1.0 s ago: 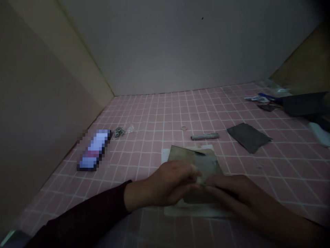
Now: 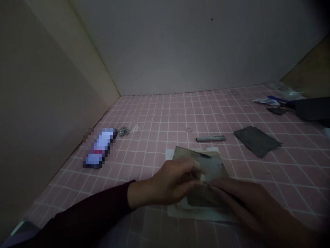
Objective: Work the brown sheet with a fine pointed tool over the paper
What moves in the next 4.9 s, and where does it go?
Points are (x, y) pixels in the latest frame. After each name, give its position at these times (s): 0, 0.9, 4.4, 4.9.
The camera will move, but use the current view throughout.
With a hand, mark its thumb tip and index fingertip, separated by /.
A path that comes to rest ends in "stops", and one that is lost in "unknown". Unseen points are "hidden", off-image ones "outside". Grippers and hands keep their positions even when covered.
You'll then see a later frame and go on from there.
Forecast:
left hand: (204, 186)/(203, 182) (207, 192)/(204, 186) stops
right hand: (215, 190)/(217, 207) (220, 194)/(210, 196) unknown

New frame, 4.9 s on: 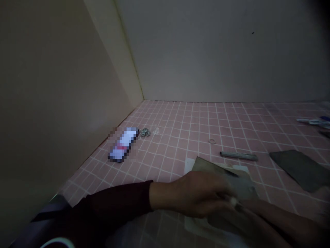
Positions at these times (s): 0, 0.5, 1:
left hand: (236, 212)/(234, 206) (234, 209)/(235, 205) (225, 204)/(231, 202)

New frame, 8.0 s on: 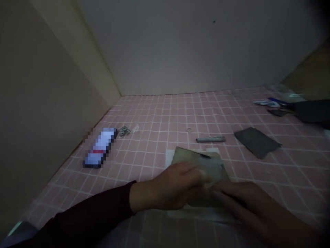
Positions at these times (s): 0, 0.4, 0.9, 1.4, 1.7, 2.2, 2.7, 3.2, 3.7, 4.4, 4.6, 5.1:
small thin metal piece: (210, 190) (209, 181) (209, 179) (209, 180) (209, 183) (209, 181) (209, 186) (210, 188) (209, 186) (211, 187) (210, 181) (210, 182)
left hand: (205, 191)/(208, 189) (201, 185)/(204, 179) (200, 183)/(203, 180) (200, 183)/(204, 181) (199, 184)/(206, 180) (207, 188)/(209, 185) (197, 185)/(205, 184) (196, 185)/(206, 184) (197, 184)/(204, 182) (196, 184)/(207, 183) (199, 185)/(205, 182) (201, 188)/(206, 181)

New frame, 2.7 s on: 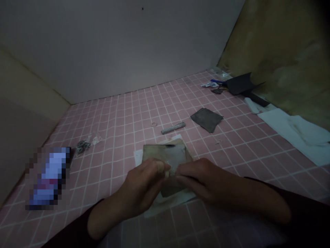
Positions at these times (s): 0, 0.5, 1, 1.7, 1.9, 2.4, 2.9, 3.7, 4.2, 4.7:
small thin metal piece: (173, 175) (173, 176) (173, 175) (173, 176) (172, 170) (173, 171) (173, 171) (176, 178) (172, 168) (175, 177)
right hand: (184, 178)/(188, 187) (181, 180)/(194, 189) (181, 178)/(191, 188) (180, 179)/(195, 187) (186, 176)/(189, 185) (185, 176)/(188, 183) (184, 176)/(188, 185) (179, 182)/(196, 192) (187, 173)/(183, 177) (179, 182)/(196, 192)

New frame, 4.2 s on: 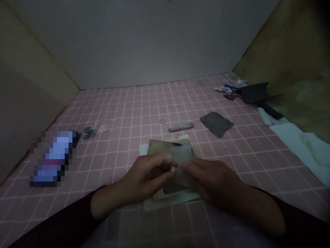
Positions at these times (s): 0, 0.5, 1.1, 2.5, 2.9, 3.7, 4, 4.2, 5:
small thin metal piece: (178, 167) (181, 176) (180, 167) (182, 178) (180, 173) (179, 167) (183, 178) (179, 169) (183, 180)
left hand: (172, 174)/(176, 170) (169, 176)/(178, 175) (169, 174)/(175, 171) (169, 177)/(179, 176) (168, 174)/(176, 170) (169, 174)/(172, 172) (167, 175)/(179, 175) (169, 175)/(172, 172) (169, 179)/(180, 179)
right hand: (192, 174)/(187, 177) (185, 181)/(202, 193) (189, 174)/(192, 183) (186, 182)/(202, 194) (185, 177)/(196, 188) (191, 175)/(192, 183) (186, 182)/(199, 195) (190, 175)/(194, 184) (186, 184)/(201, 197)

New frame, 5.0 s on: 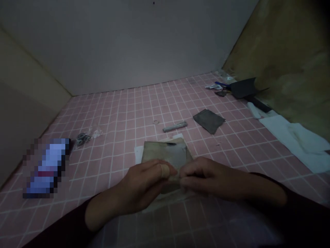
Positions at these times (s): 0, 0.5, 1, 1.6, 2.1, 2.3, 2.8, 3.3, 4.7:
small thin metal piece: (177, 178) (174, 166) (176, 177) (176, 177) (177, 176) (174, 166) (174, 166) (173, 164) (175, 172)
left hand: (164, 179)/(173, 178) (167, 172)/(170, 168) (163, 175)/(172, 172) (164, 177)/(172, 173) (165, 177)/(173, 173) (163, 174)/(168, 168) (164, 173)/(168, 170) (163, 172)/(166, 169) (164, 176)/(171, 172)
right hand: (180, 183)/(195, 194) (189, 173)/(182, 176) (181, 179)/(193, 189) (180, 181)/(192, 192) (180, 181)/(193, 193) (183, 172)/(186, 181) (184, 174)/(186, 182) (184, 172)/(186, 180) (180, 178)/(192, 190)

